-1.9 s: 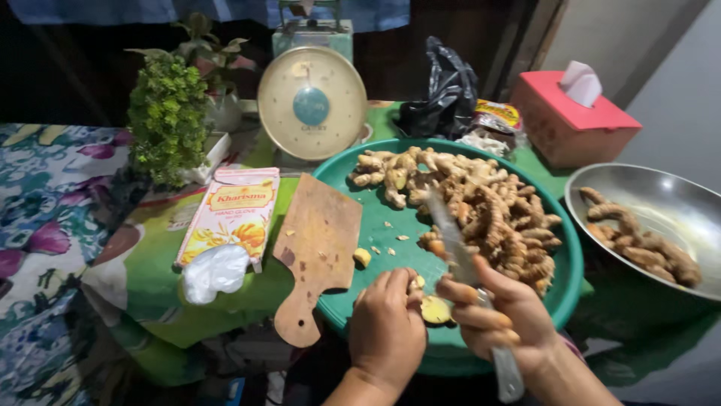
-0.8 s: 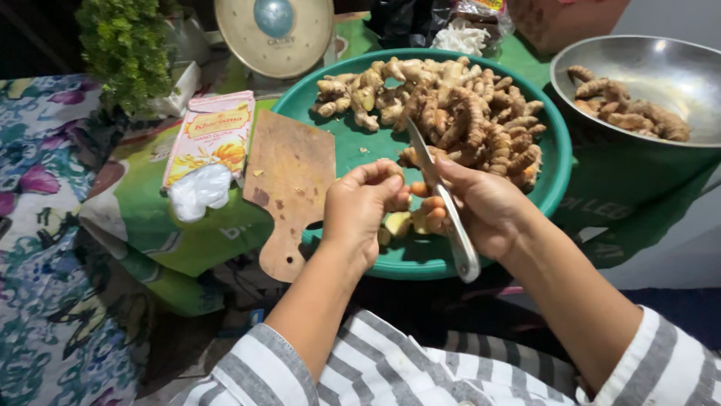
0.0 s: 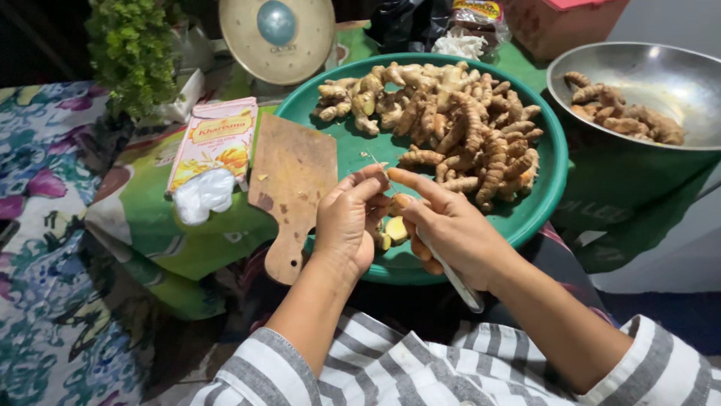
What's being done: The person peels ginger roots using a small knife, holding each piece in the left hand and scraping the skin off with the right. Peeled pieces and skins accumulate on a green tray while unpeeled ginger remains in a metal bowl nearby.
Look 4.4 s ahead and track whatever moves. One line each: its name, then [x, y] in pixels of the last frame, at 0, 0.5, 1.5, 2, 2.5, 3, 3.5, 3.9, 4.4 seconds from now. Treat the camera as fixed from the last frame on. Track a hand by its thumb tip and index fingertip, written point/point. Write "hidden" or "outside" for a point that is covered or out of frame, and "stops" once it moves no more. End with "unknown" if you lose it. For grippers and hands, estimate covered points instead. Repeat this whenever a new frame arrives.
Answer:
small metal knife: [422, 232] [427, 223] [428, 222] [426, 225] [438, 217] [435, 220] [435, 224] [425, 225] [423, 232]
small ginger piece: [381, 171] [383, 166] [389, 171] [391, 173] [400, 174] [400, 174] [383, 169] [376, 170] [374, 167]
left hand: [378, 179]/[377, 170] [385, 170]/[382, 162] [386, 178]/[382, 165] [388, 175]/[386, 170] [396, 173]/[393, 166] [396, 174]/[395, 171] [382, 177]/[376, 165] [376, 175]/[372, 162] [371, 173]/[369, 157]
right hand: [402, 202]/[388, 176] [410, 195]/[391, 173] [418, 203]/[401, 169] [412, 196]/[396, 178] [426, 181]/[404, 179] [426, 190]/[409, 183] [425, 195]/[410, 176] [417, 211]/[399, 164] [411, 210]/[392, 168]

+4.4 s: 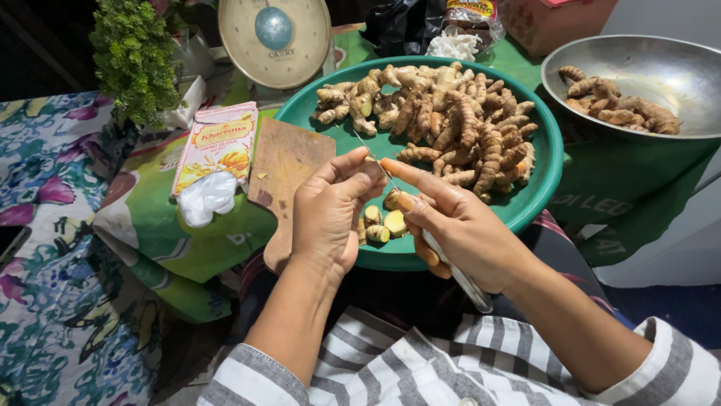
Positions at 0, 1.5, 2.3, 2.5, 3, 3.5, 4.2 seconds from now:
small metal knife: [421, 227] [421, 221] [429, 221] [437, 216] [433, 219] [418, 220] [435, 214]
small ginger piece: [371, 164] [375, 168] [391, 176] [392, 174] [382, 177] [387, 180] [375, 176]
left hand: [368, 170]/[365, 154] [374, 176]/[368, 159] [389, 177]/[379, 165] [388, 180]/[380, 164] [376, 176]/[376, 170] [382, 182]/[379, 174] [372, 176]/[373, 174]
right hand: [408, 205]/[388, 164] [411, 202]/[391, 170] [414, 188]/[400, 181] [426, 179]/[409, 177] [419, 186]/[399, 175] [403, 197]/[391, 181] [424, 178]/[413, 185]

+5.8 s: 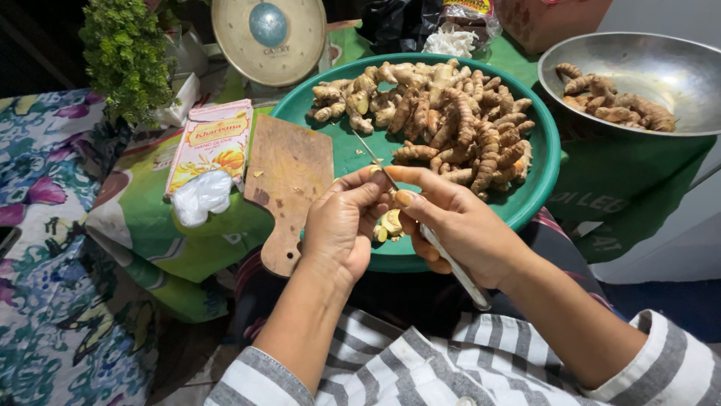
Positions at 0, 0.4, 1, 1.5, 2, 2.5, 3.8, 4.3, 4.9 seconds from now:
small metal knife: [418, 220] [425, 218] [422, 218] [423, 218] [434, 211] [416, 221] [419, 219] [434, 213] [416, 225]
small ginger piece: [376, 174] [390, 179] [392, 180] [386, 180] [381, 175] [371, 175] [381, 172] [379, 176] [371, 173]
right hand: [407, 201]/[386, 173] [410, 190]/[394, 180] [410, 189]/[396, 185] [410, 190]/[392, 180] [422, 176]/[410, 181] [405, 202]/[381, 174] [406, 197]/[386, 174] [424, 179]/[403, 182] [403, 204]/[381, 173]

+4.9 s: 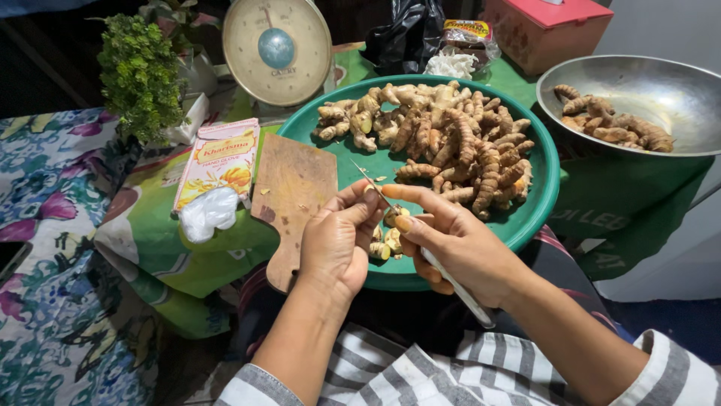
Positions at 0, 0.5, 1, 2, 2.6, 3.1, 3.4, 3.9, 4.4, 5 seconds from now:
small metal knife: [419, 244] [420, 245] [428, 234] [419, 239] [416, 238] [426, 234] [436, 233] [419, 243] [417, 240] [431, 233]
small ginger piece: [374, 192] [378, 195] [389, 194] [379, 189] [381, 195] [387, 192] [383, 196] [377, 194] [381, 196] [387, 199]
left hand: [368, 197]/[365, 186] [373, 198]/[369, 188] [384, 194]/[378, 187] [372, 197]/[367, 187] [377, 201]/[373, 189] [381, 195]/[376, 191] stops
right hand: [406, 223]/[385, 193] [404, 222]/[383, 198] [417, 200]/[401, 196] [408, 212]/[395, 192] [401, 213]/[386, 198] [416, 202]/[396, 190] [427, 194]/[412, 204] [403, 217]/[386, 191] [403, 214]/[387, 199] [421, 198]/[406, 194]

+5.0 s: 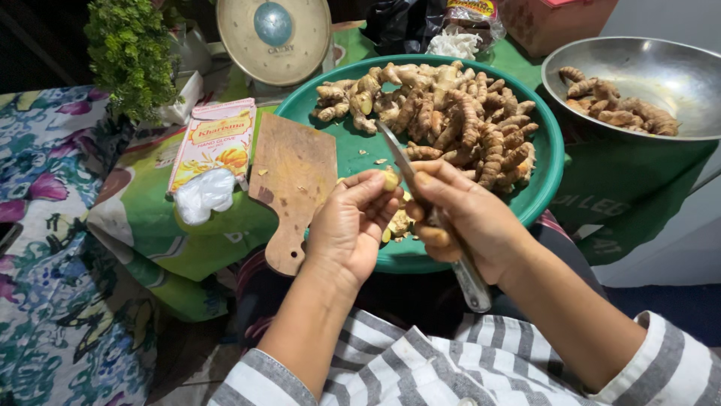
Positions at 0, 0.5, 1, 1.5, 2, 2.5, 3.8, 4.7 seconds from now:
small metal knife: [433, 215] [424, 220] [419, 222] [428, 217] [429, 215] [418, 229] [424, 219] [415, 227]
small ginger piece: [388, 180] [381, 176] [386, 178] [386, 181] [381, 179] [377, 176] [386, 179] [371, 174]
left hand: [376, 176]/[373, 175] [371, 178]/[364, 173] [380, 180]/[370, 175] [377, 179]/[372, 174] [371, 182]/[366, 173] [368, 181]/[364, 173] [377, 178]/[380, 177] [362, 184]/[364, 167]
right hand: [424, 179]/[408, 175] [412, 196]/[398, 183] [404, 194]/[391, 185] [417, 182]/[404, 182] [421, 191]/[401, 175] [405, 203]/[386, 183] [416, 190]/[400, 179] [402, 204]/[379, 180]

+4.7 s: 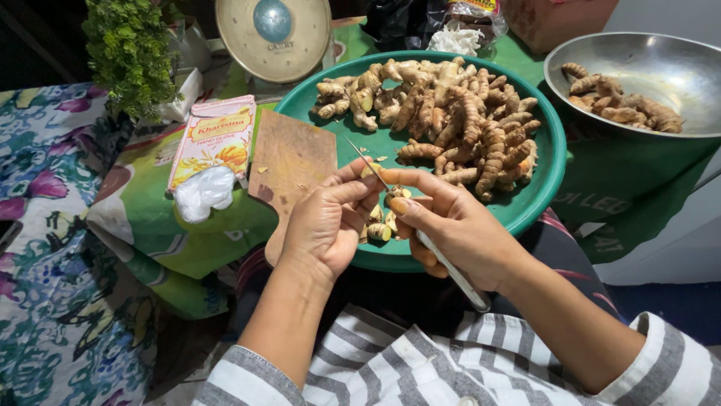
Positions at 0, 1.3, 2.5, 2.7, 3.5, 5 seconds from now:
small metal knife: [416, 226] [424, 221] [435, 214] [430, 214] [415, 221] [422, 226]
small ginger piece: [372, 173] [374, 175] [374, 181] [374, 182] [381, 185] [386, 183]
left hand: [362, 183]/[364, 165] [369, 180]/[364, 171] [369, 184]/[368, 170] [366, 177]/[366, 173] [367, 181]/[366, 176] [380, 185]/[374, 179]
right hand: [402, 203]/[379, 178] [414, 196]/[399, 181] [424, 176]/[406, 184] [420, 180]/[415, 186] [405, 200]/[386, 174] [407, 198]/[387, 181]

